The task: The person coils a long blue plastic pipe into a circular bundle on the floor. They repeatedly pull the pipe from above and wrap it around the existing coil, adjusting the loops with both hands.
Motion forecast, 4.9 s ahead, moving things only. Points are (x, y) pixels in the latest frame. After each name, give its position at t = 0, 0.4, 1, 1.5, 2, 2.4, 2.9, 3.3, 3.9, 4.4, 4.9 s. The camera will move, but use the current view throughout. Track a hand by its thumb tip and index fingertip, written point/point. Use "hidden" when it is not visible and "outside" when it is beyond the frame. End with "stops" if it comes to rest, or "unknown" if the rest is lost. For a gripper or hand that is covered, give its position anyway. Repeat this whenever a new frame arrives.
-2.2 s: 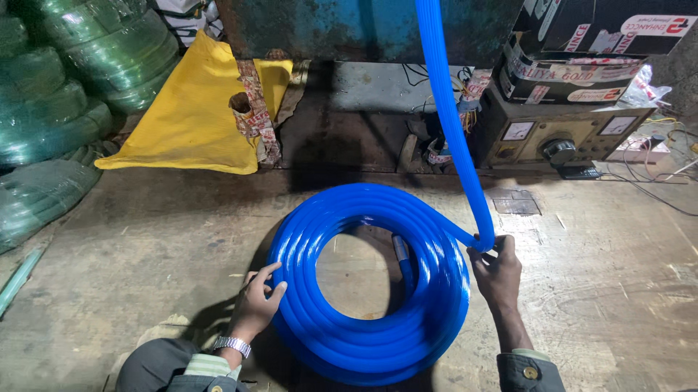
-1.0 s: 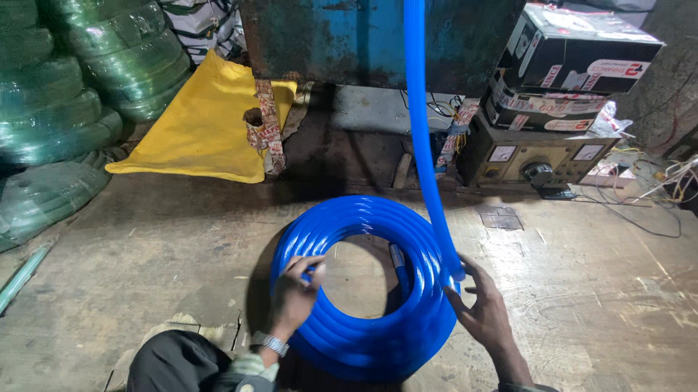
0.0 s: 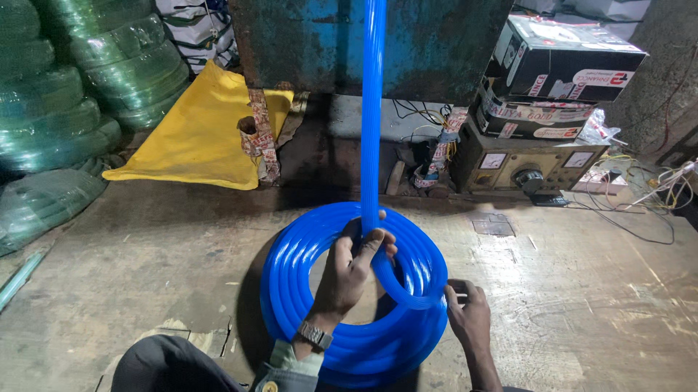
left hand: (379, 231)/(386, 215) (386, 256)/(407, 266) (374, 269)/(407, 292) (350, 215)/(370, 207) (357, 248)/(380, 257) (380, 264)/(374, 288) (382, 280)/(365, 317) (373, 294)/(356, 331) (355, 304)/(341, 341) (355, 321)/(350, 355) (339, 327)/(336, 360)
right hand: (447, 287)/(447, 284) (433, 283)/(451, 277) (438, 289)/(452, 278) (444, 286)/(456, 277) (443, 299)/(458, 285) (442, 300)/(454, 286) (441, 310)/(452, 286) (440, 319)/(454, 291) (438, 317)/(455, 292) (435, 331)/(455, 294) (427, 331)/(444, 312)

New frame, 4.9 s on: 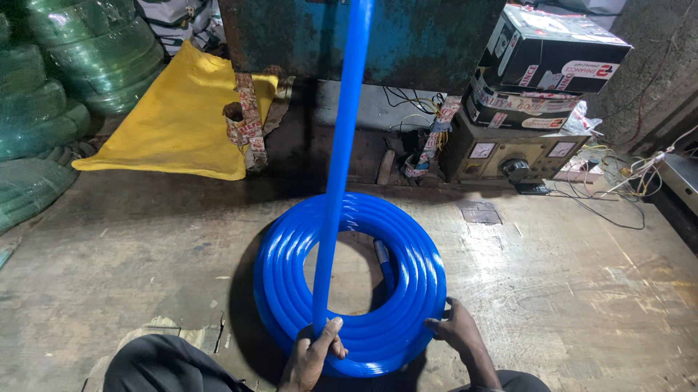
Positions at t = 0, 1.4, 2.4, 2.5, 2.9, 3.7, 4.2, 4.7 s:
left hand: (339, 319)/(337, 352) (269, 262)/(289, 276) (254, 275)/(281, 297) (269, 279)/(279, 300) (268, 281)/(269, 303) (262, 282)/(259, 278) (257, 256)/(253, 265) (259, 256)/(244, 247)
right hand: (423, 319)/(438, 299) (407, 339)/(441, 313) (404, 341)/(441, 318) (402, 339)/(440, 315) (361, 379)/(363, 351) (360, 373)/(355, 357) (324, 373)/(314, 349) (321, 362)/(315, 350)

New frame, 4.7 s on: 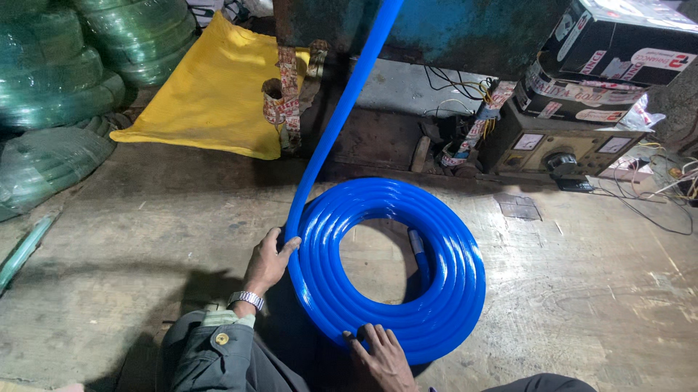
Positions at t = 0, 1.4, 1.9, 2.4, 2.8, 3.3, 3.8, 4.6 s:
coiled blue plastic pipe: (384, 199) (380, 199) (373, 194) (365, 186) (368, 189) (368, 187) (365, 186) (373, 190)
left hand: (298, 238)/(281, 228) (300, 245)/(286, 232) (299, 240)/(287, 229) (297, 239)/(290, 222) (296, 240)/(299, 219) stops
right hand: (355, 347)/(350, 335) (327, 303)/(332, 297) (381, 73)/(411, 46) (392, 58)/(401, 48) (407, 85)/(411, 73) (406, 98)/(419, 85) (392, 56)/(401, 43) (433, 105)/(444, 95)

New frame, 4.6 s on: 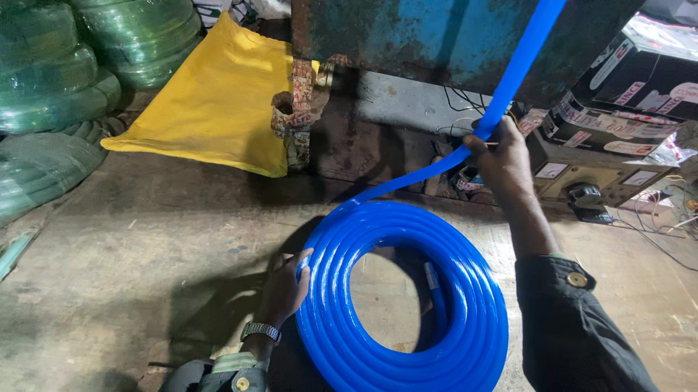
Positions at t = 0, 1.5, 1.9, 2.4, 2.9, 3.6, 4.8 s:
coiled blue plastic pipe: (395, 222) (397, 224) (396, 223) (396, 221) (397, 222) (410, 227) (414, 229)
right hand: (470, 135)/(483, 124) (460, 174)/(473, 163) (475, 180)/(486, 169) (475, 191)/(485, 176) (462, 199)/(479, 187) (523, 150)/(542, 132) (528, 214)/(546, 194)

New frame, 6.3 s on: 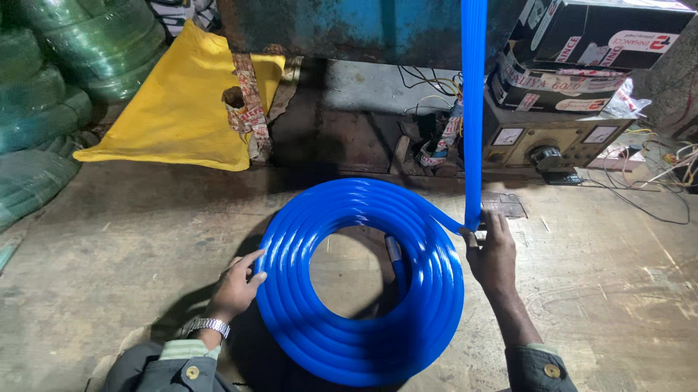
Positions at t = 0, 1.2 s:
coiled blue plastic pipe: (358, 204) (376, 202)
left hand: (264, 274)/(263, 250) (472, 65)/(444, 32)
right hand: (461, 227)/(478, 209) (437, 255)/(449, 236)

